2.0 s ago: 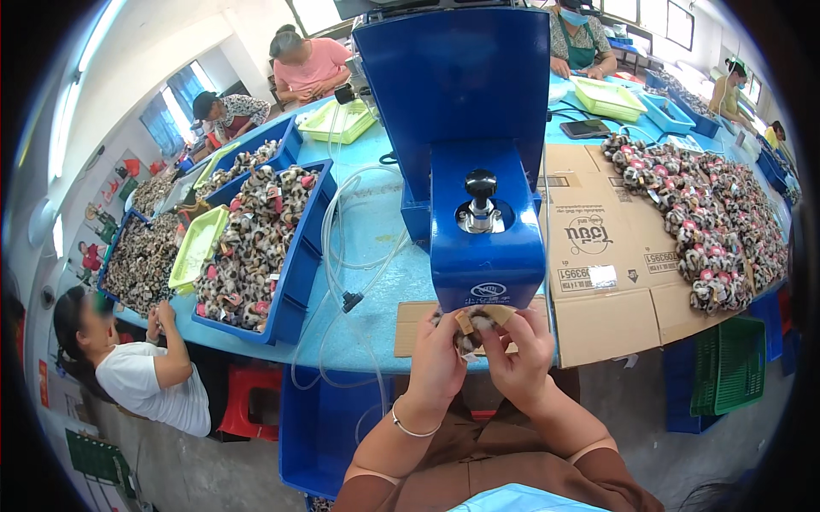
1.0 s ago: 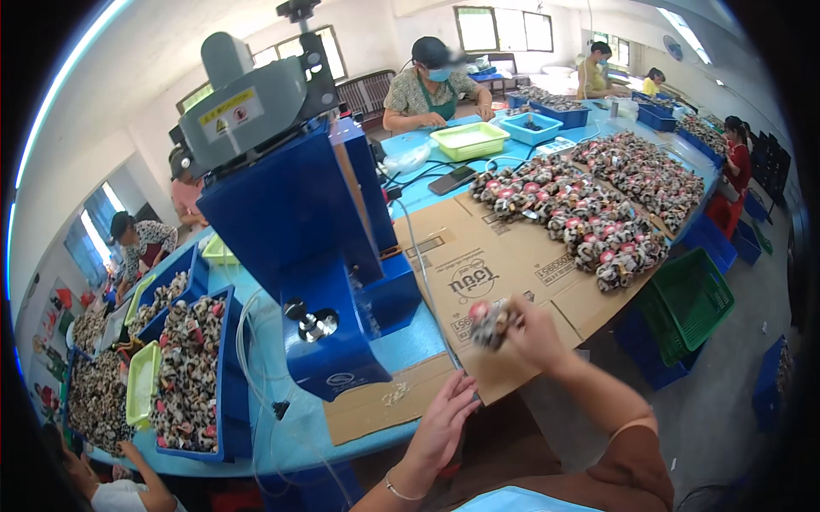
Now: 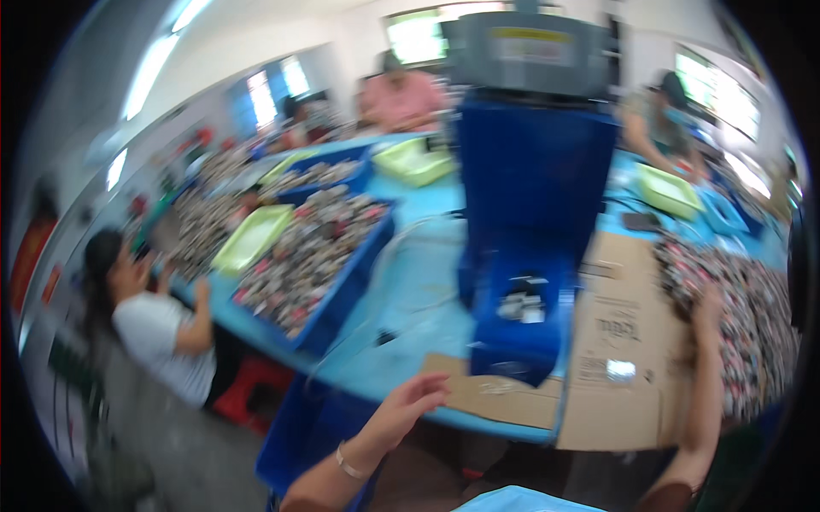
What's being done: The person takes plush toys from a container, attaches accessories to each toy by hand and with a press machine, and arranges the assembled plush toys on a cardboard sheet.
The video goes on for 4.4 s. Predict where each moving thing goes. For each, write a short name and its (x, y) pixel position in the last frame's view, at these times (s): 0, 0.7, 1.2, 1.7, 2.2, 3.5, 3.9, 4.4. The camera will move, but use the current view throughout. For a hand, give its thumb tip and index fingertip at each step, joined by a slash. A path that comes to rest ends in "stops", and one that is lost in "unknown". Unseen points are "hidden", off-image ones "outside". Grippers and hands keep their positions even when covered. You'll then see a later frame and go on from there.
leopard-print plush toy with pink accessory: hidden (321, 251) (356, 329) (448, 429) (443, 497) (486, 413) (491, 400) (488, 398)
left hand: (440, 396)/(448, 378) (343, 269)/(341, 266) (333, 318)/(330, 315) (447, 422)/(450, 405) (469, 495)/(499, 429) (483, 404)/(491, 399) (487, 388)/(495, 386) (485, 380)/(485, 375)
right hand: (702, 293)/(703, 291) (633, 374)/(637, 361) (503, 424)/(503, 418) (465, 429)/(469, 424) (445, 477)/(456, 474) (479, 427)/(496, 402) (492, 414)/(502, 395) (488, 407)/(500, 387)

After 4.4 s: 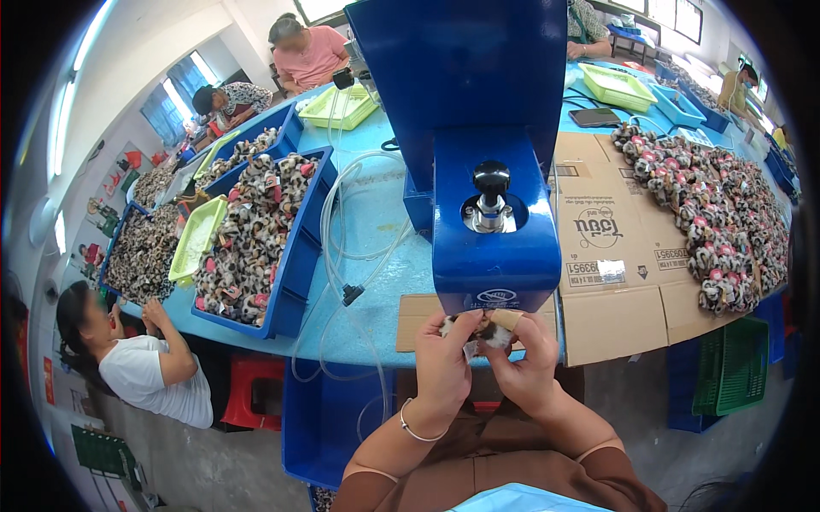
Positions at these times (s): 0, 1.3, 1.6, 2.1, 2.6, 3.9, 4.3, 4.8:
leopard-print plush toy with pink accessory: (483, 332) (485, 329) (490, 329) (497, 326) (482, 330) (667, 212) (664, 208) (675, 213)
left hand: (475, 313)/(474, 307) (480, 312)/(478, 302) (485, 311)/(486, 302) (490, 306)/(492, 294) (471, 307)/(470, 295) (435, 344)/(441, 330) (411, 341)/(416, 326) (359, 340)/(365, 328)
right hand: (486, 341)/(493, 316) (488, 342)/(500, 317) (492, 340)/(505, 316) (494, 331)/(507, 315) (480, 334)/(492, 322) (677, 220)/(677, 204) (677, 210)/(676, 194) (687, 201)/(689, 203)

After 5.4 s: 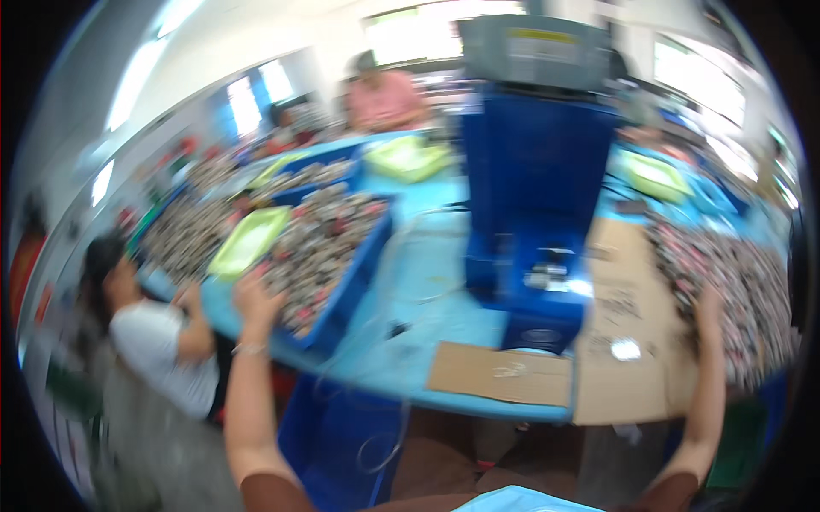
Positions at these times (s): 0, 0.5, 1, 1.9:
leopard-print plush toy with pink accessory: hidden (248, 280) (430, 382) (477, 446)
left hand: (280, 292)/(260, 270) (247, 278)/(244, 277) (402, 391)/(419, 377) (491, 455)/(495, 444)
right hand: (695, 295)/(702, 286) (689, 300)/(693, 291) (566, 401)/(568, 387) (495, 437)/(498, 434)

